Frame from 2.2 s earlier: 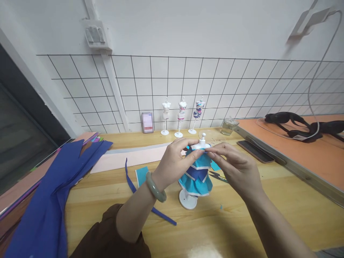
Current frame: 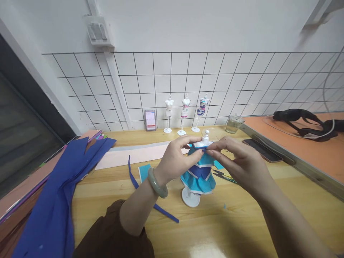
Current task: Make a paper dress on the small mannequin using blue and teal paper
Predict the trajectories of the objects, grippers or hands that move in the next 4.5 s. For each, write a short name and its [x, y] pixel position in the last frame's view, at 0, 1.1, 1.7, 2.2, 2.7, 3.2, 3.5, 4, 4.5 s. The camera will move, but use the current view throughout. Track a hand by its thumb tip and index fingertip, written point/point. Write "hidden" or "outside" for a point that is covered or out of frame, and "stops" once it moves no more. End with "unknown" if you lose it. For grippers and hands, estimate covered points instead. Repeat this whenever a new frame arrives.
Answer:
small mannequin with blue and teal dress: [198, 171] [198, 171] [199, 172] [200, 172] [187, 162] [193, 154] [196, 153] [197, 155] [198, 157]
thin tape backing strip: hidden hidden hidden hidden [244, 176] [258, 184] stops
narrow blue paper strip: [142, 195] [142, 195] [142, 195] [140, 193] [142, 191] [146, 193] [148, 195] [156, 199] [156, 207]
left hand: [202, 151]/[204, 140] [207, 153]/[206, 140] [205, 152]/[207, 141] [205, 151]/[204, 135] [185, 135]/[184, 127] [190, 139]/[189, 129] [195, 139]/[193, 129] [196, 141]/[191, 128] [187, 150]/[176, 130]
right hand: [210, 152]/[210, 153] [212, 151]/[208, 153] [216, 153]/[218, 147] [225, 161]/[224, 155] [247, 180]/[245, 178] [248, 198]/[243, 192] [245, 200]/[240, 195] [248, 201]/[242, 196] [256, 202]/[249, 198]

